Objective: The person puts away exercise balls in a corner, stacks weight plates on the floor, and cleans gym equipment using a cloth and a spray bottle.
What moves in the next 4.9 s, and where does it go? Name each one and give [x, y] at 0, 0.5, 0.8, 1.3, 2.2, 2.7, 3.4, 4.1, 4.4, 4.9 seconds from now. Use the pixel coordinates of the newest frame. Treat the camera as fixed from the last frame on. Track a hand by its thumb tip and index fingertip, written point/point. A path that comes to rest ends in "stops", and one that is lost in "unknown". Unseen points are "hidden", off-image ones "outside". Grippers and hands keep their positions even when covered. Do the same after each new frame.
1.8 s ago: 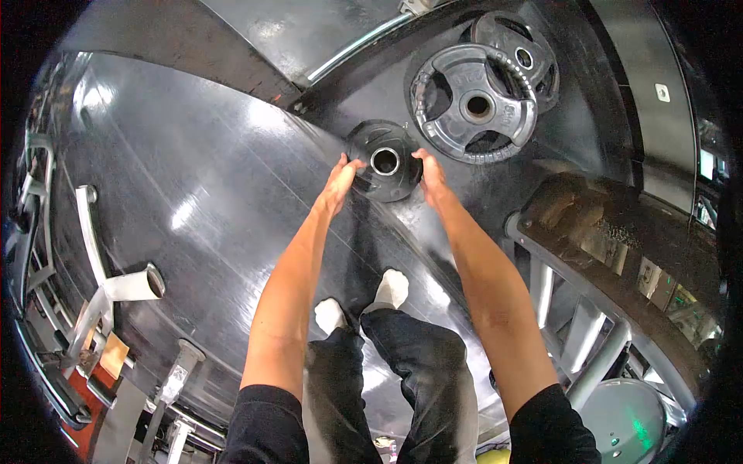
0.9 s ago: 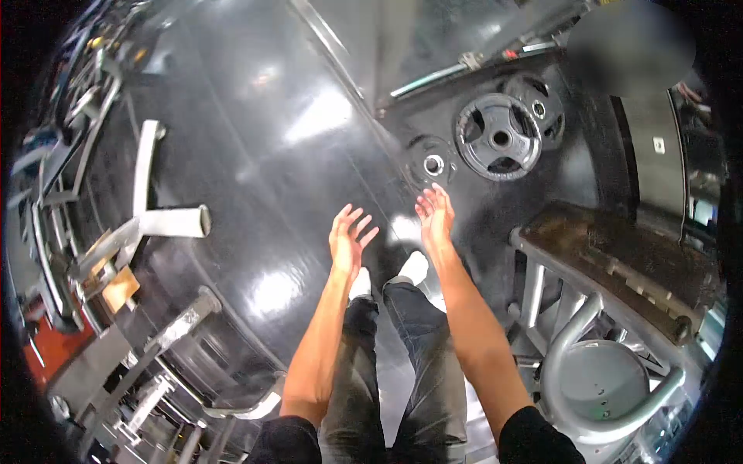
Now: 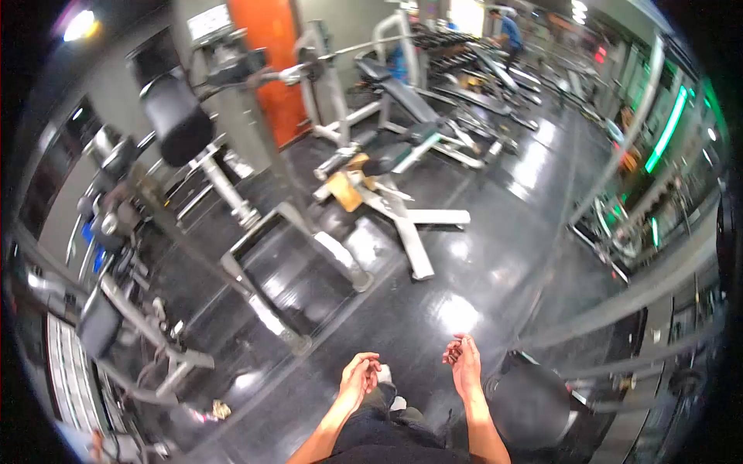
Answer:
beige cleaning cloth: [221, 409] [221, 409] [221, 409] [221, 409] [221, 409] [222, 408] [199, 409] [150, 396] [132, 392] [124, 411]
pink and white spray bottle: [197, 415] [197, 415] [197, 415] [197, 415] [197, 415] [197, 415] [185, 420] [133, 403] [135, 413] [120, 427]
left hand: [366, 360]/[377, 357] [240, 417]/[244, 410] [187, 449]/[189, 442] outside/[165, 461] [192, 426]/[192, 424] [206, 419]/[204, 416] [190, 422]/[191, 421] [137, 409]/[142, 405] [123, 411]/[122, 407] [128, 419]/[128, 409]
right hand: [466, 339]/[456, 336] [289, 365]/[283, 367] [200, 385]/[200, 388] [153, 415]/[157, 420] [188, 408]/[191, 411] [222, 412]/[224, 410] [201, 411]/[202, 408] [155, 414]/[152, 399] [136, 416]/[135, 400] [120, 428]/[120, 416]

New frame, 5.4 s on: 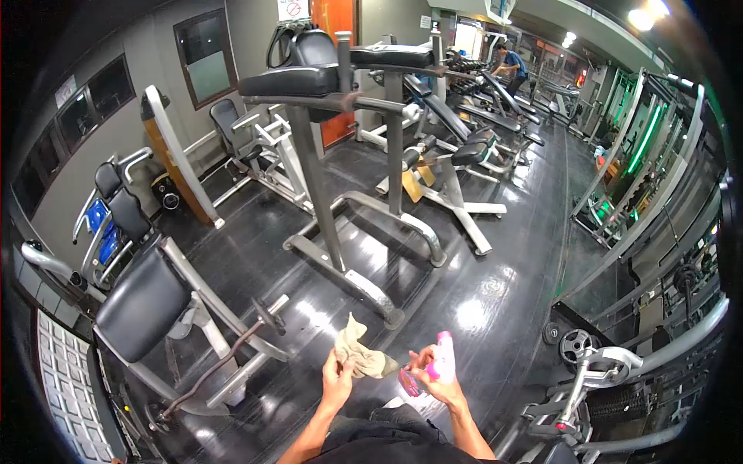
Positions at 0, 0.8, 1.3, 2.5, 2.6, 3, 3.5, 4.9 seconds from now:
beige cleaning cloth: [361, 354] [484, 251] [499, 203] [527, 158] [527, 156] [507, 149] [494, 139] [479, 154]
pink and white spray bottle: [432, 367] [504, 262] [513, 215] [504, 156] [498, 155] [487, 161] [486, 159] [495, 160]
left hand: [353, 358]/[351, 346] [502, 289]/[494, 252] [517, 228]/[507, 203] [507, 154]/[502, 149] [501, 152]/[493, 147] [490, 157]/[485, 158] [488, 155]/[487, 157] [493, 156]/[492, 158]
right hand: [412, 371]/[419, 361] [494, 270]/[500, 248] [509, 220]/[510, 197] [533, 152]/[525, 153] [532, 151]/[525, 151] [508, 141]/[502, 145] [491, 131]/[487, 136] [479, 152]/[477, 153]

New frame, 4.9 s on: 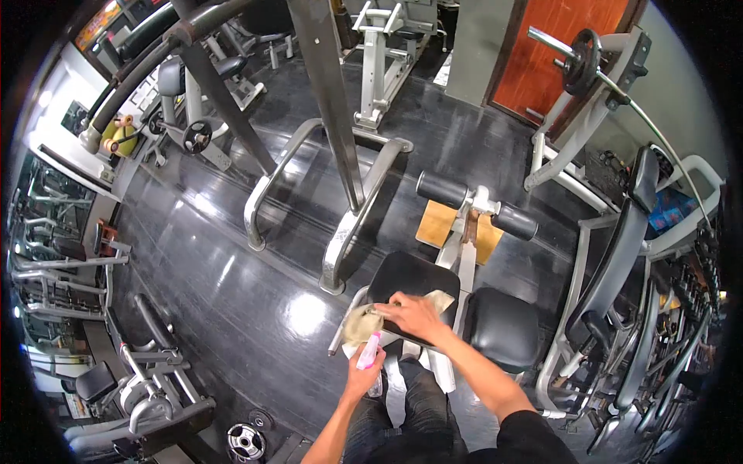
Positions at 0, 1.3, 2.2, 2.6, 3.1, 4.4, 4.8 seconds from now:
beige cleaning cloth: [389, 316] [405, 307] [382, 294] [472, 334] [395, 314] [450, 308] [459, 295]
pink and white spray bottle: [370, 356] [377, 366] [367, 373] [364, 371] [359, 371] [377, 369] [384, 366]
left hand: [384, 353]/[381, 351] [390, 361]/[387, 359] [379, 368]/[376, 365] [376, 367]/[373, 364] [373, 365]/[370, 362] [390, 365]/[387, 361] [395, 362]/[393, 359]
right hand: [391, 316]/[380, 308] [409, 302]/[392, 300] [361, 311]/[359, 308] [441, 359]/[438, 353] [392, 330]/[378, 324] [440, 320]/[440, 300] [453, 308]/[455, 291]

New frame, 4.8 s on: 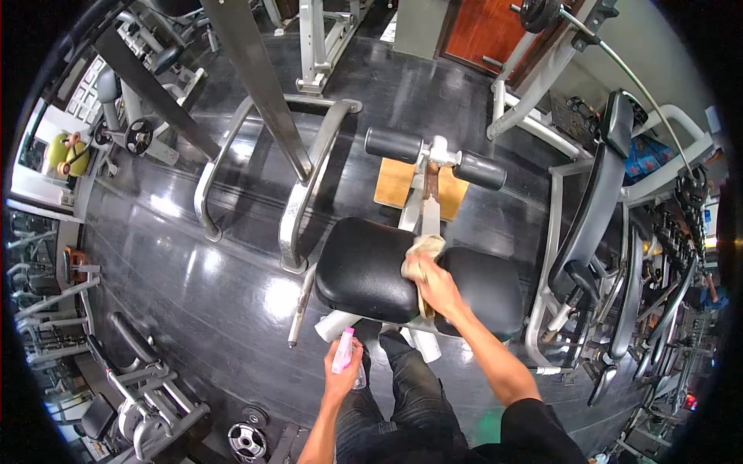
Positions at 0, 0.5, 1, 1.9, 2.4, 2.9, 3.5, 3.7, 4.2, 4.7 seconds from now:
beige cleaning cloth: [423, 261] [406, 239] [421, 257] [369, 290] [420, 265] [422, 274] [323, 230] [376, 229] [441, 243] [363, 266]
pink and white spray bottle: [346, 354] [352, 350] [347, 357] [307, 386] [302, 369] [313, 277] [317, 233] [309, 243] [316, 264] [301, 329]
left hand: [359, 348]/[356, 344] [368, 344]/[365, 341] [362, 353]/[359, 350] [321, 386]/[318, 379] [319, 369]/[316, 361] [333, 283]/[331, 277] [333, 234]/[331, 229] [326, 244]/[323, 240] [333, 265]/[331, 259] [323, 326]/[320, 320]
right hand: [418, 276]/[417, 257] [400, 233]/[399, 219] [423, 236]/[431, 231] [358, 319]/[347, 302] [406, 265]/[409, 250] [423, 288]/[416, 265] [322, 236]/[322, 235] [355, 231]/[354, 235] [435, 235]/[422, 230] [371, 306]/[350, 292]

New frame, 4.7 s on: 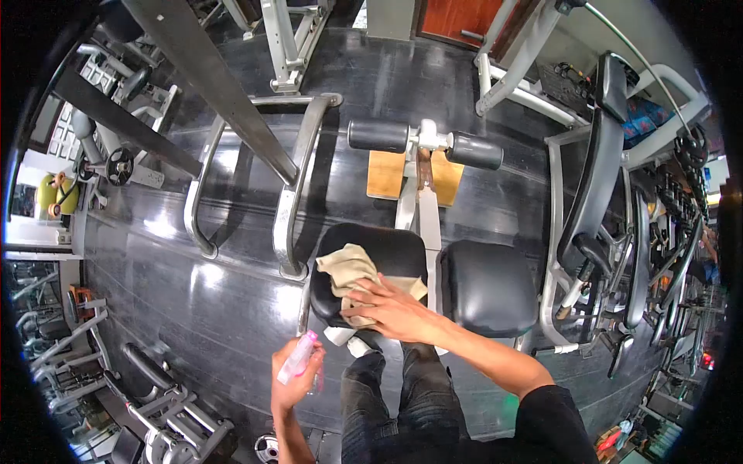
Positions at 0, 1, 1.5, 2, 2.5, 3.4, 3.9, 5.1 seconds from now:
beige cleaning cloth: [358, 280] [314, 310] [432, 325] [506, 336] [460, 363] [461, 296] [451, 305] [437, 338]
pink and white spray bottle: [300, 358] [320, 424] [370, 434] [391, 444] [389, 444] [372, 419] [381, 412] [399, 408]
left hand: [322, 352]/[318, 346] [337, 420]/[334, 415] [388, 426]/[385, 423] [406, 439]/[404, 435] [404, 439]/[402, 435] [387, 415]/[385, 412] [395, 405]/[392, 402] [411, 399]/[409, 398]
right hand: [372, 321]/[347, 310] [338, 344]/[323, 332] [446, 357]/[438, 346] [508, 359]/[504, 349] [473, 361]/[475, 349] [476, 288]/[490, 269] [450, 299]/[449, 280] [444, 364]/[443, 361]

